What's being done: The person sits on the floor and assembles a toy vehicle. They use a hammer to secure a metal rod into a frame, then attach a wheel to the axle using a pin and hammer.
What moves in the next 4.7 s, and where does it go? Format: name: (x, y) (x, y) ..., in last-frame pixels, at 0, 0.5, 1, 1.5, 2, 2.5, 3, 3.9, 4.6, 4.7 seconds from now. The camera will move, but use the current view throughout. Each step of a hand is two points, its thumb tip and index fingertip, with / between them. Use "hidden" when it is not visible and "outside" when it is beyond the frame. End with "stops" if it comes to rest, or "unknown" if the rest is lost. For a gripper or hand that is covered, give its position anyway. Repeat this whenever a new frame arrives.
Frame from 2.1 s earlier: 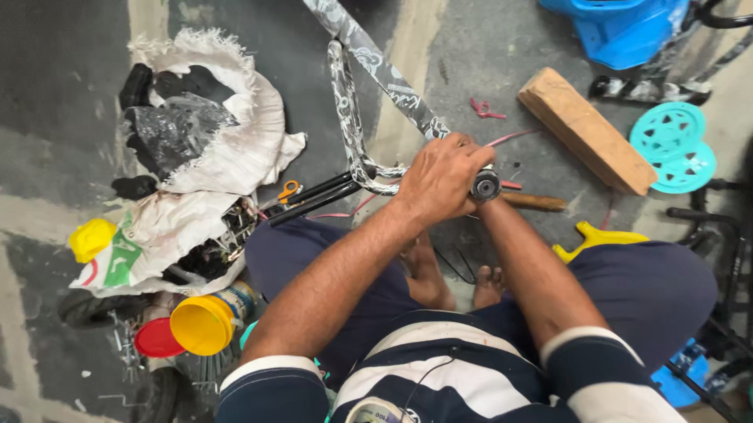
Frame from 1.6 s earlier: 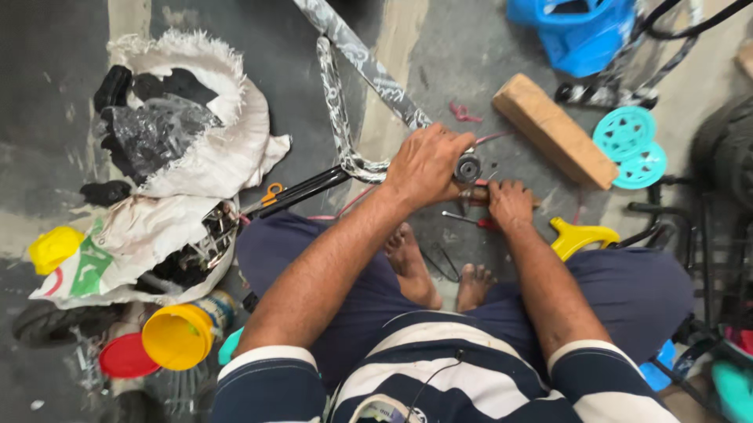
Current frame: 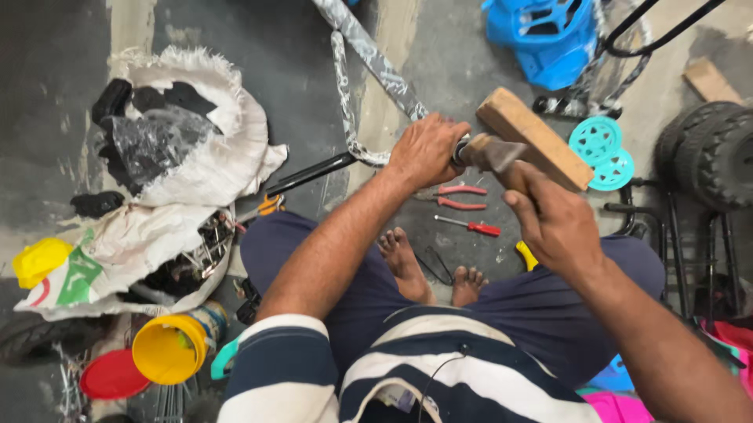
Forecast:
grey-and-white patterned metal frame: (376, 90) (376, 88) (375, 86) (376, 84) (375, 88) (376, 83) (377, 82) (361, 74) (359, 67) (362, 73)
wooden-handled hammer: (506, 168) (550, 170) (531, 176) (513, 184) (551, 176) (533, 192) (544, 198) (534, 233) (547, 235) (574, 234)
left hand: (464, 161)/(463, 136) (460, 157)/(461, 130) (463, 154)/(466, 127) (461, 149)/(464, 119) (461, 146)/(464, 120) (460, 147)/(463, 119) (463, 148)/(461, 117) (457, 146)/(446, 124) (454, 136)/(447, 115) (452, 136)/(447, 115)
right hand: (514, 195)/(525, 166) (541, 192)/(547, 167) (510, 179)/(520, 156) (520, 194)/(526, 164) (540, 183)/(555, 146) (512, 194)/(522, 155) (522, 186)/(536, 155) (499, 187)/(511, 153) (505, 184)/(515, 155) (512, 184)/(525, 158)

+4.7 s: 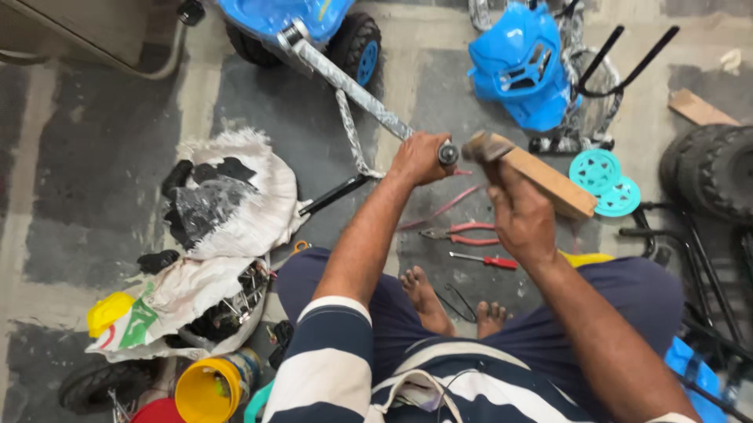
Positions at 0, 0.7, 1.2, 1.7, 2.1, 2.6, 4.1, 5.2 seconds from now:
grey-and-white patterned metal frame: (371, 115) (373, 106) (363, 122) (375, 144) (381, 143) (380, 135) stops
wooden-handled hammer: (494, 160) (486, 162) (506, 186) (510, 179) (519, 177) (480, 165) (488, 170) (476, 167)
left hand: (448, 162)/(443, 145) (453, 163)/(448, 138) (444, 167)/(437, 151) (459, 181)/(455, 164) stops
right hand: (493, 184)/(499, 159) (487, 186)/(494, 157) (503, 209)/(517, 179) (503, 202)/(506, 181) (503, 201)/(509, 180) (490, 195)/(491, 169) (490, 197)/(500, 173) (480, 188)/(488, 160)

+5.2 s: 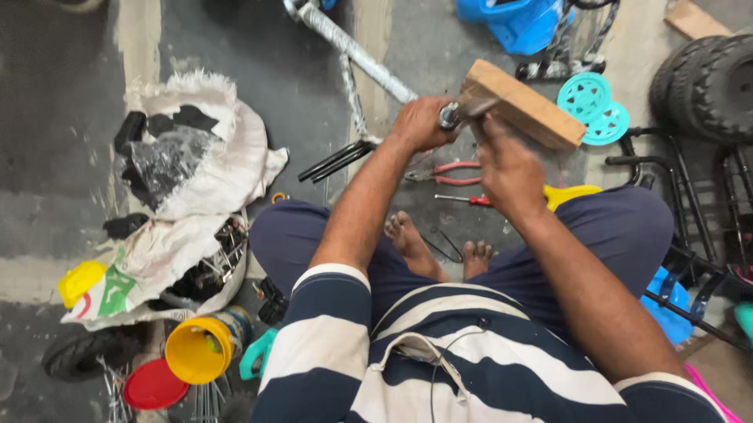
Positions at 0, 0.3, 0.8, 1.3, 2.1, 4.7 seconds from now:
grey-and-white patterned metal frame: (371, 78) (367, 75) (378, 114) (369, 123) (361, 123) (361, 123)
wooden-handled hammer: (480, 118) (477, 137) (463, 216) (472, 219) (486, 210) (486, 210)
left hand: (456, 132)/(450, 116) (451, 134)/(453, 102) (423, 171)/(429, 143) (420, 170)/(404, 140) (320, 206)/(318, 195) (247, 250)/(236, 245)
right hand: (484, 142)/(495, 108) (482, 168)/(484, 137) (477, 211)/(463, 207) (485, 207)/(485, 206) (487, 199)/(492, 196) unknown

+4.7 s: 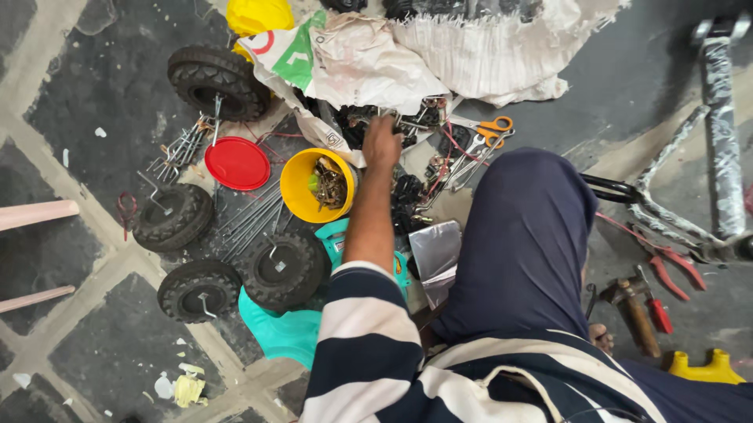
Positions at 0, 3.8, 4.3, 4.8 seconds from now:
left hand: (399, 136)/(394, 122) (383, 110)/(379, 116) (380, 109)/(379, 112) (602, 122)/(601, 114)

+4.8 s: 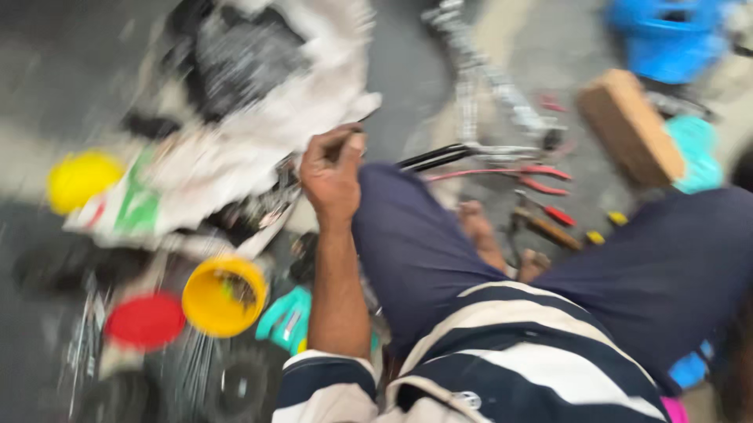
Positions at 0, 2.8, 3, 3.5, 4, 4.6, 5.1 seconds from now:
black plastic toy wheel: hidden hidden (543, 243) (509, 210) (526, 214) (522, 216) (520, 216)
short dark metal bolt: (341, 143) (381, 158) (356, 221) (500, 135) (489, 140) (477, 119) (512, 142)
left hand: (358, 140)/(354, 135) (402, 153)/(390, 140) (375, 205)/(366, 196) (517, 138)/(505, 123) (504, 155)/(494, 119) (498, 124)/(491, 110) (524, 150)/(525, 135)

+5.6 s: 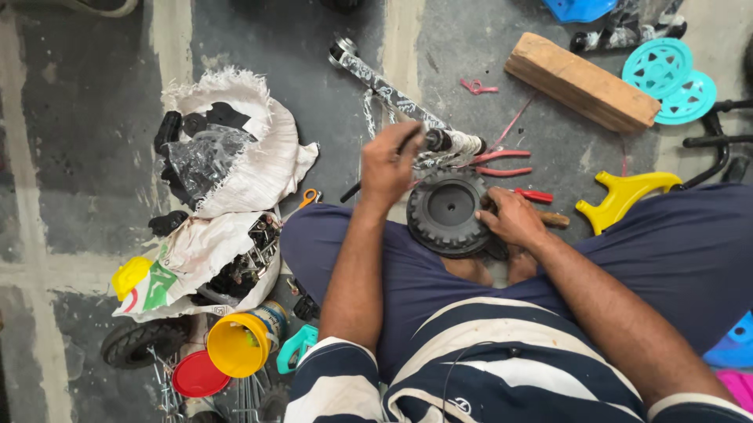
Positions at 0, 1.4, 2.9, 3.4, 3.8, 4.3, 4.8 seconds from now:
grey-and-white patterned metal frame: (394, 101) (385, 114) (416, 145) (406, 84) (415, 95) stops
red-handled pliers: (488, 162) (488, 162) (526, 195) (545, 149) (505, 167) (486, 173) (500, 156)
left hand: (418, 135)/(416, 122) (443, 155)/(423, 156) (467, 169)/(450, 145) (472, 151)/(458, 125) (473, 165)/(463, 135) (471, 162)/(460, 135) (468, 159)/(459, 133)
right hand: (479, 214)/(486, 202) (515, 187)/(523, 171) (529, 215)/(545, 211) (539, 190)/(527, 191) (518, 209)/(507, 201) (502, 206)/(500, 205) (512, 191)/(504, 195)

